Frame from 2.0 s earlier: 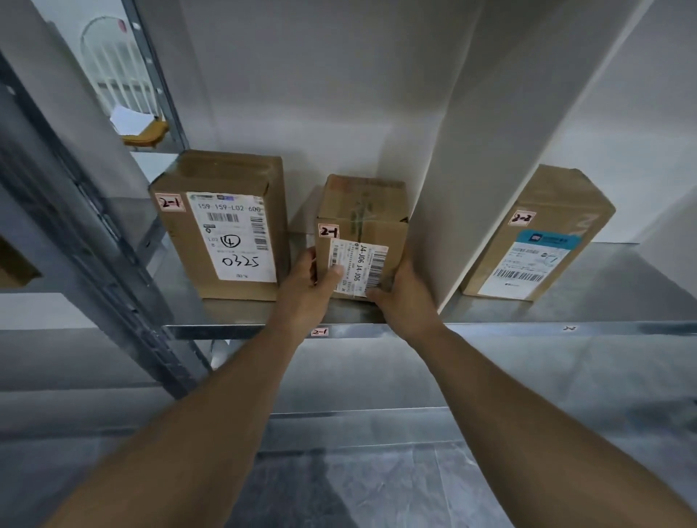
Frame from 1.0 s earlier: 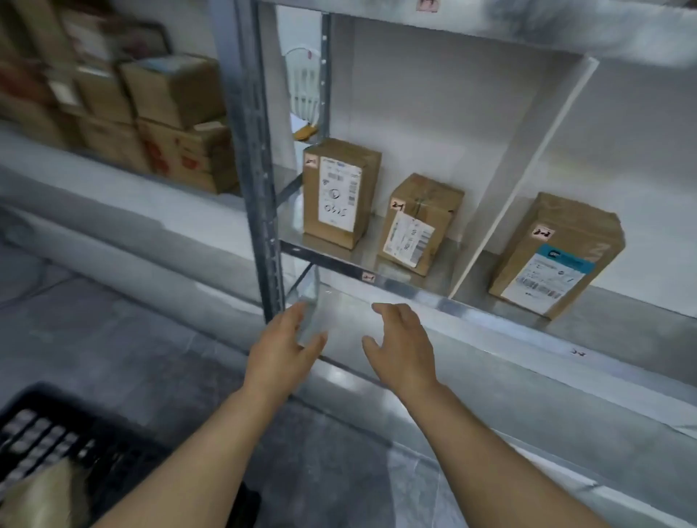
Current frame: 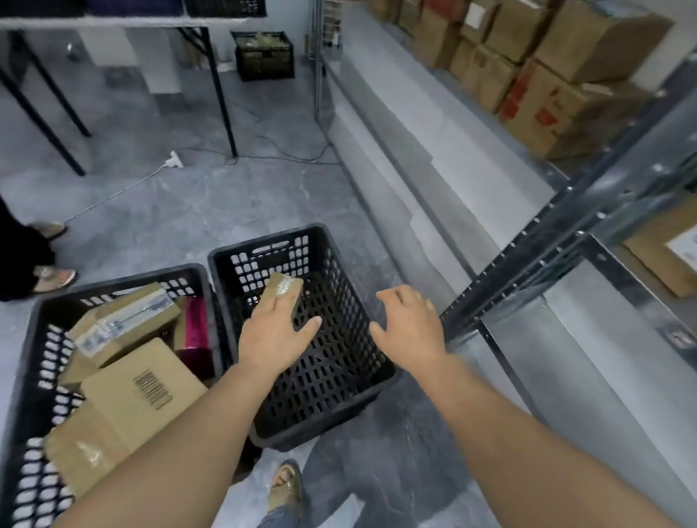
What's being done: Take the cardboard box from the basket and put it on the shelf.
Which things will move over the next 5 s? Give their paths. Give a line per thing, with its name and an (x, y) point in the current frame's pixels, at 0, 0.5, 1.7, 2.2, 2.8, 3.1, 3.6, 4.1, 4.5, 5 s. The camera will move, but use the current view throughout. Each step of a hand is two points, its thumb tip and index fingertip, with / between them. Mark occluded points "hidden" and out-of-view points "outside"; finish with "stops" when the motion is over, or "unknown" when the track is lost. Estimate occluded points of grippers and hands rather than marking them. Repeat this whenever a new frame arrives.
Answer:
narrow cardboard box with orange-edged label, 2-2: (281, 292) (281, 292) (282, 304) (267, 287) (265, 257) (270, 231) (294, 225) (347, 200) (421, 218) (693, 337)
left hand: (319, 312)/(295, 282) (276, 300)/(253, 283) (277, 305)/(265, 311) (278, 280)/(245, 300) (258, 252)/(251, 262) (250, 220)/(251, 231) (259, 234)/(270, 232) (310, 210)/(278, 217) (422, 244)/(399, 205) (648, 364)/(642, 285)
right hand: (370, 317)/(378, 290) (321, 299)/(325, 282) (291, 322)/(290, 309) (295, 299)/(282, 283) (277, 255)/(282, 244) (281, 242)/(272, 236) (330, 199)/(321, 209) (390, 220)/(382, 222) (424, 271)/(411, 261) (680, 441)/outside

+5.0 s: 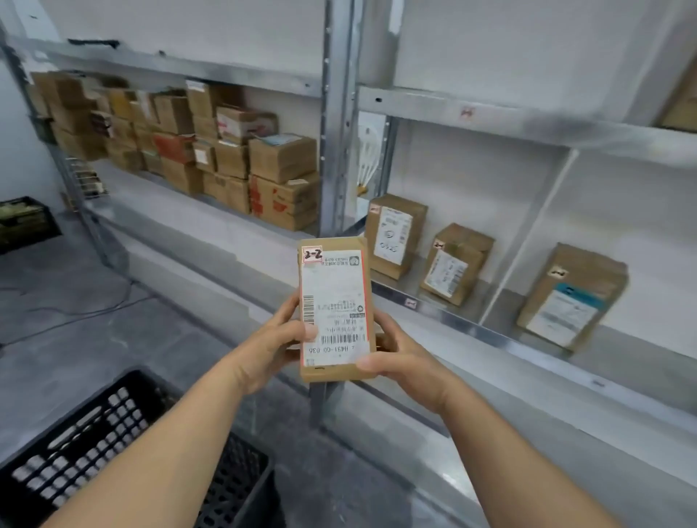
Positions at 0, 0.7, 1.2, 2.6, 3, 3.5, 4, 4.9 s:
narrow cardboard box with orange-edged label, 2-2: (337, 309) (557, 334) (685, 342) outside outside outside outside hidden
left hand: (319, 336)/(323, 292) (531, 355)/(511, 295) (622, 341)/(603, 308) (670, 363)/(657, 333) (678, 371)/(657, 333) (663, 390)/(632, 349) (566, 390)/(536, 349) (262, 475)/(218, 455)
right hand: (355, 367)/(354, 307) (569, 388)/(577, 313) (671, 394)/outside (680, 383)/outside (683, 389)/outside outside (590, 407)/(598, 383) (292, 454)/(285, 411)

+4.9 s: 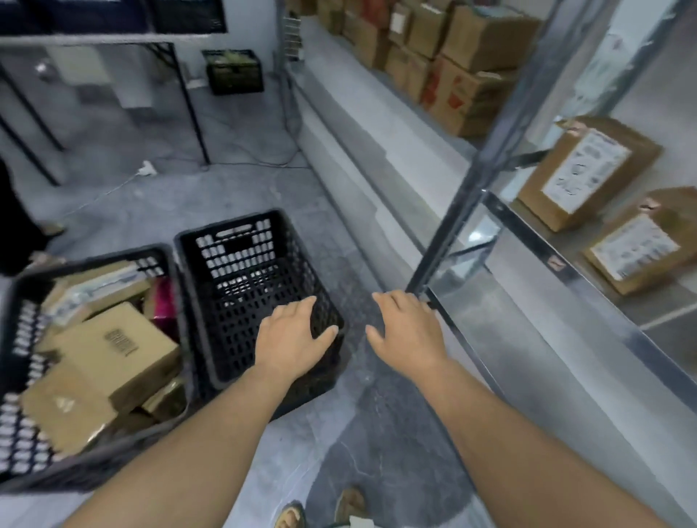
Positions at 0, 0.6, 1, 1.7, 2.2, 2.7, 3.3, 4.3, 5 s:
flat cardboard box with printed barcode, 1-4: (118, 352) (118, 352) (118, 352) (108, 352) (55, 310) (51, 276) (150, 267) (345, 304) (640, 501)
left hand: (336, 320)/(311, 288) (208, 357)/(172, 337) (95, 361)/(55, 345) (97, 364)/(81, 363) (22, 322)/(13, 308) (46, 266)/(27, 257) (164, 260)/(119, 244) (294, 317)/(324, 271) (546, 474)/(579, 400)
right hand: (365, 320)/(374, 286) (242, 333)/(242, 300) (157, 341)/(165, 311) (138, 342)/(154, 331) (88, 289)/(103, 306) (85, 276)/(115, 264) (182, 281)/(203, 241) (373, 416)/(399, 311) outside

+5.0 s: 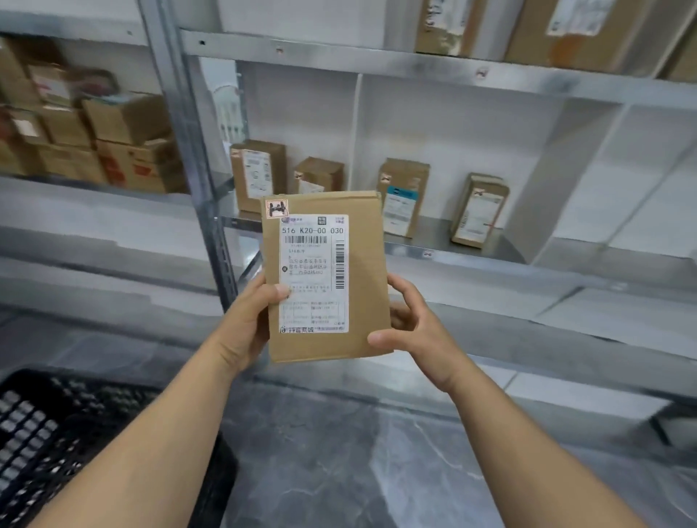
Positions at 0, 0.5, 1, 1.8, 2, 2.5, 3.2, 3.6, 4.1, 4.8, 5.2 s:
flat cardboard box with printed barcode, 1-4: (327, 277) (679, 253) outside outside outside outside outside outside outside outside hidden
left hand: (292, 294)/(301, 268) (617, 258)/(577, 218) outside outside outside outside outside outside outside outside outside
right hand: (370, 341)/(376, 274) outside outside outside outside outside outside outside outside outside outside

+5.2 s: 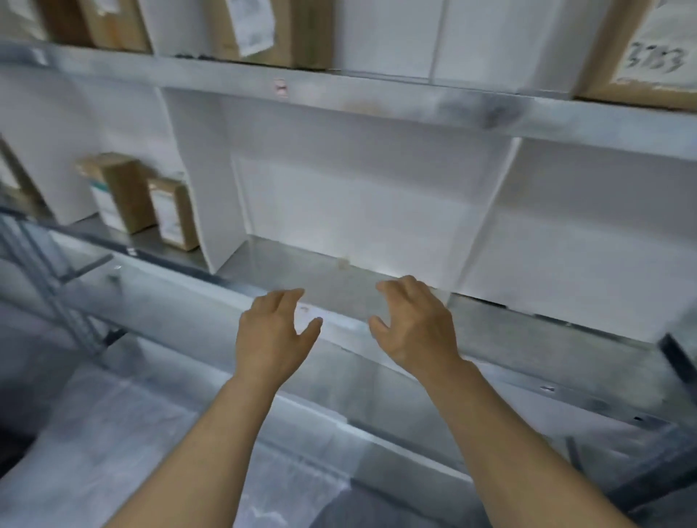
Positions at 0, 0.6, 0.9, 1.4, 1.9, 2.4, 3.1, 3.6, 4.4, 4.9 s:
left hand: (320, 320)/(298, 304) outside outside outside outside outside outside outside outside outside
right hand: (375, 325)/(382, 308) (33, 341)/(47, 308) outside outside outside outside outside outside outside outside

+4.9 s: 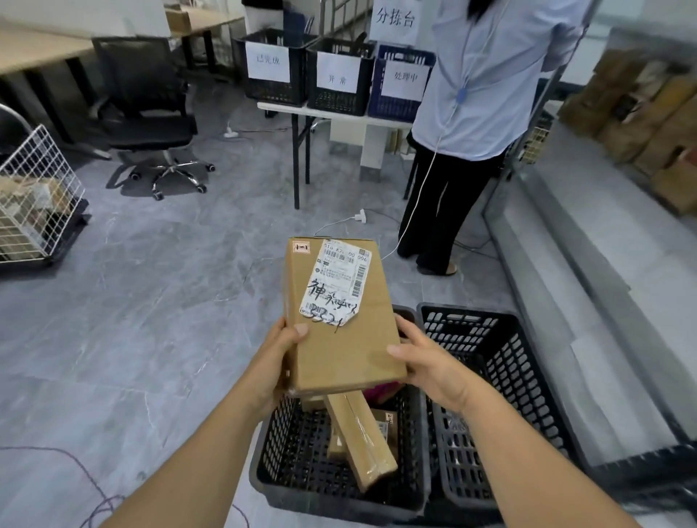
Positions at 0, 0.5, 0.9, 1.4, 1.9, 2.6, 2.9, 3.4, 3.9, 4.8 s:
cardboard box with tilted scribbled label, 1-1: (342, 315) (431, 293) (622, 342) outside hidden hidden hidden hidden hidden hidden
left hand: (307, 327)/(311, 316) (390, 344)/(387, 311) (534, 397)/(528, 350) outside unknown
right hand: (384, 354)/(380, 316) (457, 373)/(465, 315) (650, 459)/(655, 371) outside unknown

